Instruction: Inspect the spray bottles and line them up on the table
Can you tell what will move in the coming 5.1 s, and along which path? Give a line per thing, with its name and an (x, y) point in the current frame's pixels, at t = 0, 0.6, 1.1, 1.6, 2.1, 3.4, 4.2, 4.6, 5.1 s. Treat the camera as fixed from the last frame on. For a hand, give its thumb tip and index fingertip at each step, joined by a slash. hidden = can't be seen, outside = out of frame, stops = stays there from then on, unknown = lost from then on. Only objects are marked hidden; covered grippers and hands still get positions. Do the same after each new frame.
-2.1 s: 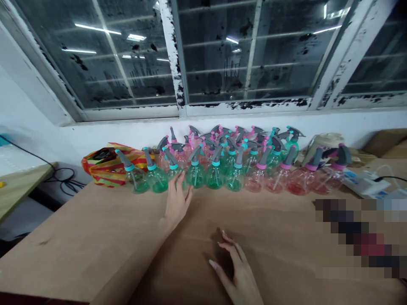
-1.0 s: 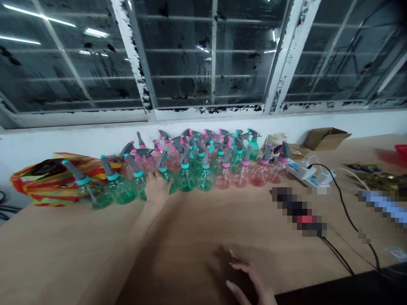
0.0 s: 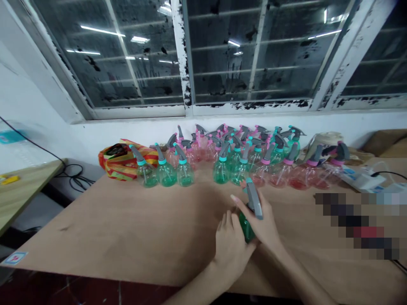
green spray bottle with gray head: (248, 217) (255, 217) (283, 214) (283, 214) (276, 208) (251, 188) (253, 188) stops
left hand: (257, 236)/(242, 210) (205, 188)/(203, 185) (223, 176)/(212, 165) (228, 176)/(217, 165) (226, 195)/(223, 185) (226, 202)/(226, 191) stops
right hand: (236, 199)/(243, 184) (254, 205)/(246, 191) (282, 203)/(274, 189) (282, 204)/(274, 188) (274, 200)/(267, 184) (245, 182)/(240, 175) (247, 181)/(242, 176) (247, 181)/(246, 177) (246, 180)/(242, 173)

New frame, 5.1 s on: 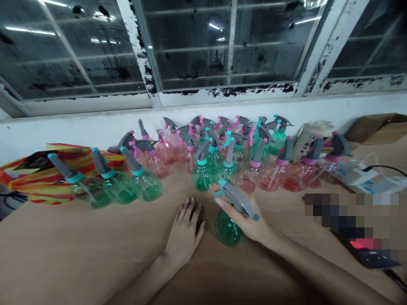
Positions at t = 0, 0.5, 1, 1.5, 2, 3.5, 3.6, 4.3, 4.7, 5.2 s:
green spray bottle with gray head: (231, 219) (234, 228) (234, 226) (234, 228) (233, 229) (175, 190) (174, 187) (173, 178) stops
green spray bottle with gray head: (202, 172) (202, 172) (202, 172) (202, 172) (202, 172) (202, 172) (202, 172) (202, 172) (201, 177) (202, 206)
left hand: (202, 223)/(200, 207) (203, 224)/(201, 208) (203, 222)/(202, 207) (203, 223)/(202, 208) (203, 223)/(201, 208) (165, 236)/(174, 229) (163, 233)/(172, 226) (161, 226)/(166, 217) (161, 225)/(164, 216) (172, 234)/(172, 223)
right hand: (219, 203)/(214, 192) (220, 206)/(221, 204) (222, 203)/(214, 195) (220, 207)/(218, 202) (218, 210)/(215, 199) (168, 198)/(180, 180) (168, 194)/(179, 178) (190, 178)/(196, 172) (191, 172)/(207, 164) (197, 214)/(202, 195)

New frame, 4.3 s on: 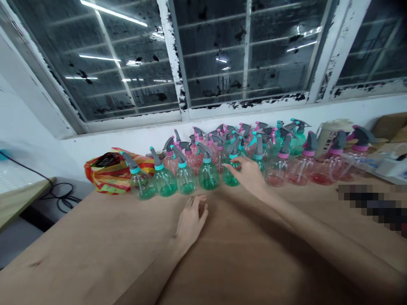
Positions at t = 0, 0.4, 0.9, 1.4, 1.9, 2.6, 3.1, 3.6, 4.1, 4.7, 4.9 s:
green spray bottle with gray head: (231, 169) (232, 169) (239, 189) (263, 214) (293, 212) (278, 197) (279, 196) (283, 198) stops
left hand: (204, 207)/(206, 199) (204, 206)/(205, 198) (215, 212)/(213, 204) (276, 244)/(255, 208) (309, 251)/(280, 207) (245, 210)/(239, 199) stops
right hand: (227, 165)/(229, 161) (224, 163)/(237, 157) (238, 192)/(238, 179) (275, 217)/(264, 200) (287, 186)/(275, 180) (262, 170)/(264, 174) (266, 172)/(257, 166) (270, 172)/(269, 177) (269, 174)/(261, 166) (271, 175)/(269, 179) (272, 175)/(263, 169)

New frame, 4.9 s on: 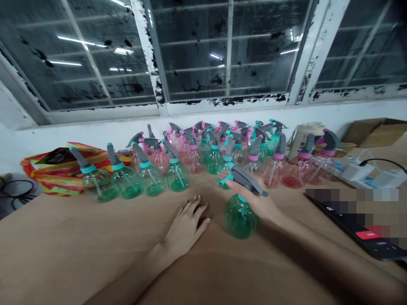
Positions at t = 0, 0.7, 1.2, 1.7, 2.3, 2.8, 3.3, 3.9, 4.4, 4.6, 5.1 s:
green spray bottle with gray head: (242, 209) (243, 210) (242, 209) (243, 209) (242, 210) (238, 208) (234, 205) (204, 176) (201, 169) stops
green spray bottle with gray head: (226, 167) (226, 167) (226, 167) (226, 167) (226, 167) (226, 167) (226, 167) (226, 167) (226, 167) (227, 170) (228, 182)
right hand: (229, 183)/(223, 176) (228, 184)/(229, 185) (228, 184)/(223, 176) (228, 184)/(224, 177) (226, 188)/(223, 181) (226, 196)/(228, 176) (237, 209)/(236, 187) (201, 176)/(207, 164) (207, 172)/(211, 164) (225, 166)/(234, 162) (222, 178)/(232, 173)

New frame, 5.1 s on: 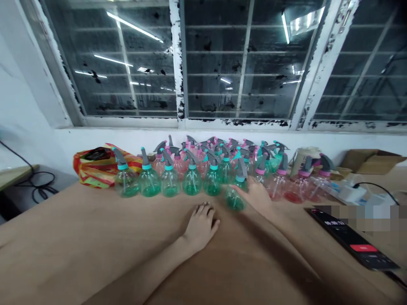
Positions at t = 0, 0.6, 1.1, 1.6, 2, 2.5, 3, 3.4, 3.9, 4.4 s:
green spray bottle with gray head: (237, 191) (254, 213) (256, 215) (253, 217) (256, 221) (255, 219) (257, 219) (256, 220) (259, 221) (256, 217)
right hand: (234, 185)/(243, 181) (257, 197)/(261, 177) (254, 195)/(243, 186) (247, 195)/(241, 192) (246, 195)/(241, 192) (247, 196)/(242, 191) (247, 194)/(244, 193) (249, 194)/(243, 191) (249, 194)/(246, 195) (249, 194)/(244, 187)

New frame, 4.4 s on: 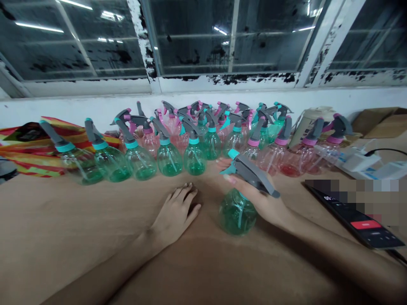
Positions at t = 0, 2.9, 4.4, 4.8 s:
green spray bottle with gray head: (239, 203) (218, 164) (218, 154) (218, 154)
pink spray bottle with gray head: (251, 153) (251, 153) (260, 199) (260, 215)
right hand: (228, 181)/(223, 170) (218, 157)/(227, 158) (271, 208)/(264, 176) (249, 193)/(242, 173)

